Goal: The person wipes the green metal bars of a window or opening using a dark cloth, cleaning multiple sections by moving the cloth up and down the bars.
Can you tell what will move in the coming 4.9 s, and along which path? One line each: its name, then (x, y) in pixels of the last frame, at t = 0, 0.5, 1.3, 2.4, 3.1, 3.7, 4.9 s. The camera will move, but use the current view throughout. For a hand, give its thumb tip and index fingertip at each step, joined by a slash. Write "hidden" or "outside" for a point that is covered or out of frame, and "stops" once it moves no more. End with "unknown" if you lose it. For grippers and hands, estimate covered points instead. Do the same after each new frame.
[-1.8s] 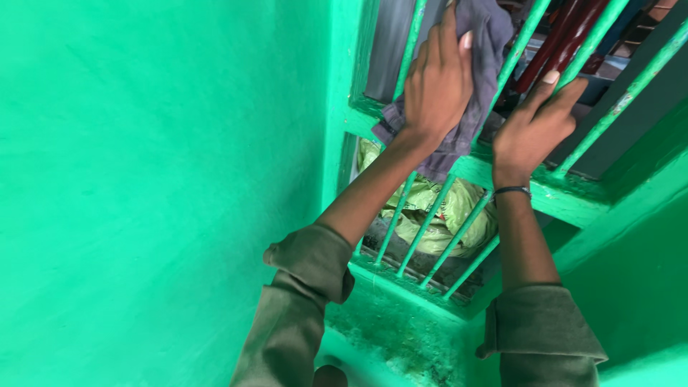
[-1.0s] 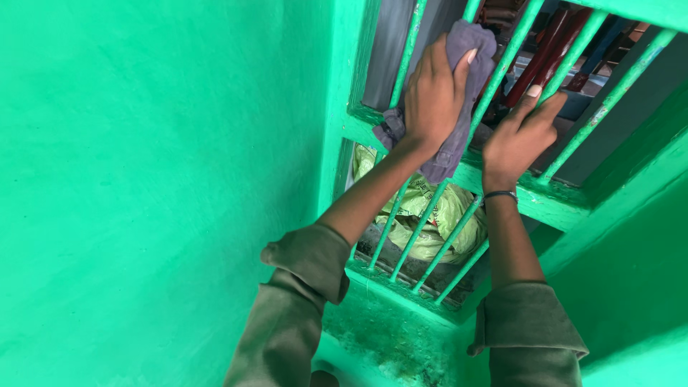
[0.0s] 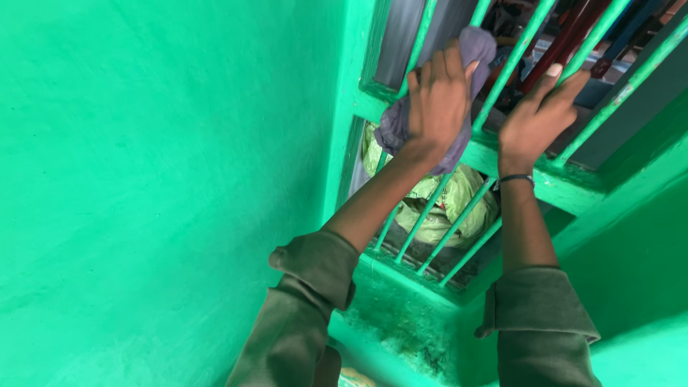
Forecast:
dark purple cloth: (443, 102) (437, 135) (466, 91) (516, 84) (463, 146) (431, 56) (405, 149)
left hand: (476, 65)/(452, 41) (460, 109)/(440, 91) (486, 39)/(469, 23) (565, 4)/outside (476, 119)/(473, 97) outside (421, 145)/(415, 112)
right hand: (556, 69)/(569, 69) (559, 71)/(581, 72) (555, 74)/(556, 83) (579, 73)/(552, 88) (587, 72)/(555, 95) (581, 75)/(550, 99) (577, 79)/(549, 102)

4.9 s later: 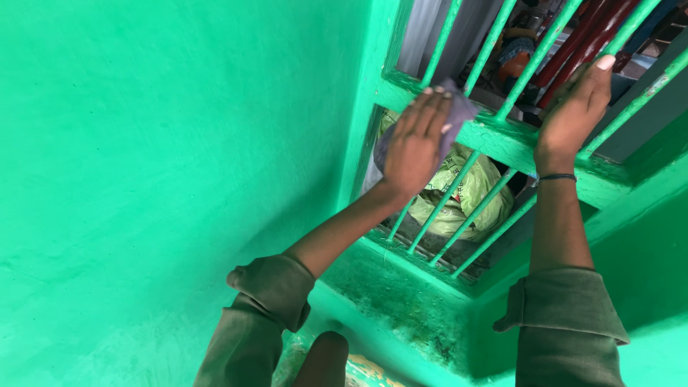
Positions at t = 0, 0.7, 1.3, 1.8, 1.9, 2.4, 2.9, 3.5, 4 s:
dark purple cloth: (428, 131) (479, 169) (480, 168) (474, 249) (473, 262) (480, 299) (525, 209) (502, 207) (490, 228)
left hand: (444, 128)/(440, 94) (482, 155)/(498, 127) (487, 163)/(500, 134) (514, 256)/(511, 214) (504, 266)/(493, 213) (497, 281)/(493, 250) (471, 192)/(469, 182) (441, 105)/(426, 78) (441, 104)/(427, 78)
right hand: (609, 65)/(577, 88) (600, 66)/(575, 82) (596, 71)/(592, 58) (522, 263)/(500, 221) (514, 276)/(496, 237) (521, 302)/(530, 304) (564, 198)/(595, 197) (525, 189)/(551, 190) (514, 207)/(526, 210)

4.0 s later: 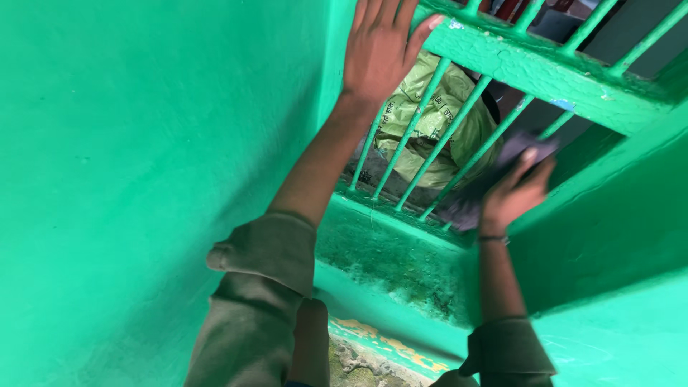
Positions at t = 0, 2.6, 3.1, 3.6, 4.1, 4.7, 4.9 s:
dark purple cloth: (500, 180) (504, 165) (512, 160) (449, 212) (522, 150) (471, 194) (465, 200)
right hand: (530, 151)/(541, 152) (514, 147)/(538, 145) (535, 134)/(555, 133) (459, 197)/(476, 200) (550, 118)/(576, 117) (487, 177)/(503, 177) (480, 186)/(500, 184)

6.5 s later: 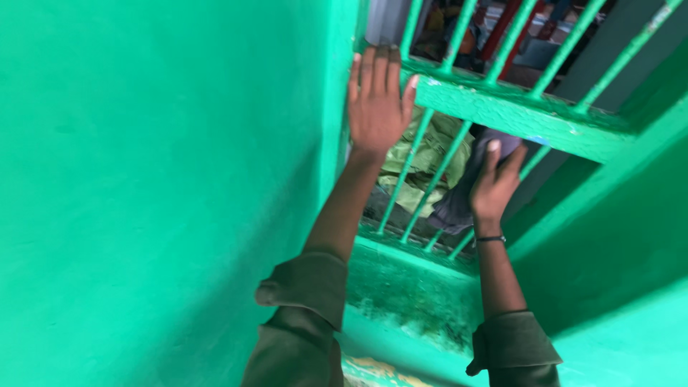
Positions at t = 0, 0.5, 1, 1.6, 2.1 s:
dark purple cloth: (473, 178) (445, 219) (432, 241) (476, 175) (453, 208)
right hand: (493, 147)/(505, 147) (459, 199)/(464, 201) (439, 226)/(446, 228) (496, 146)/(515, 131) (466, 185)/(471, 183)

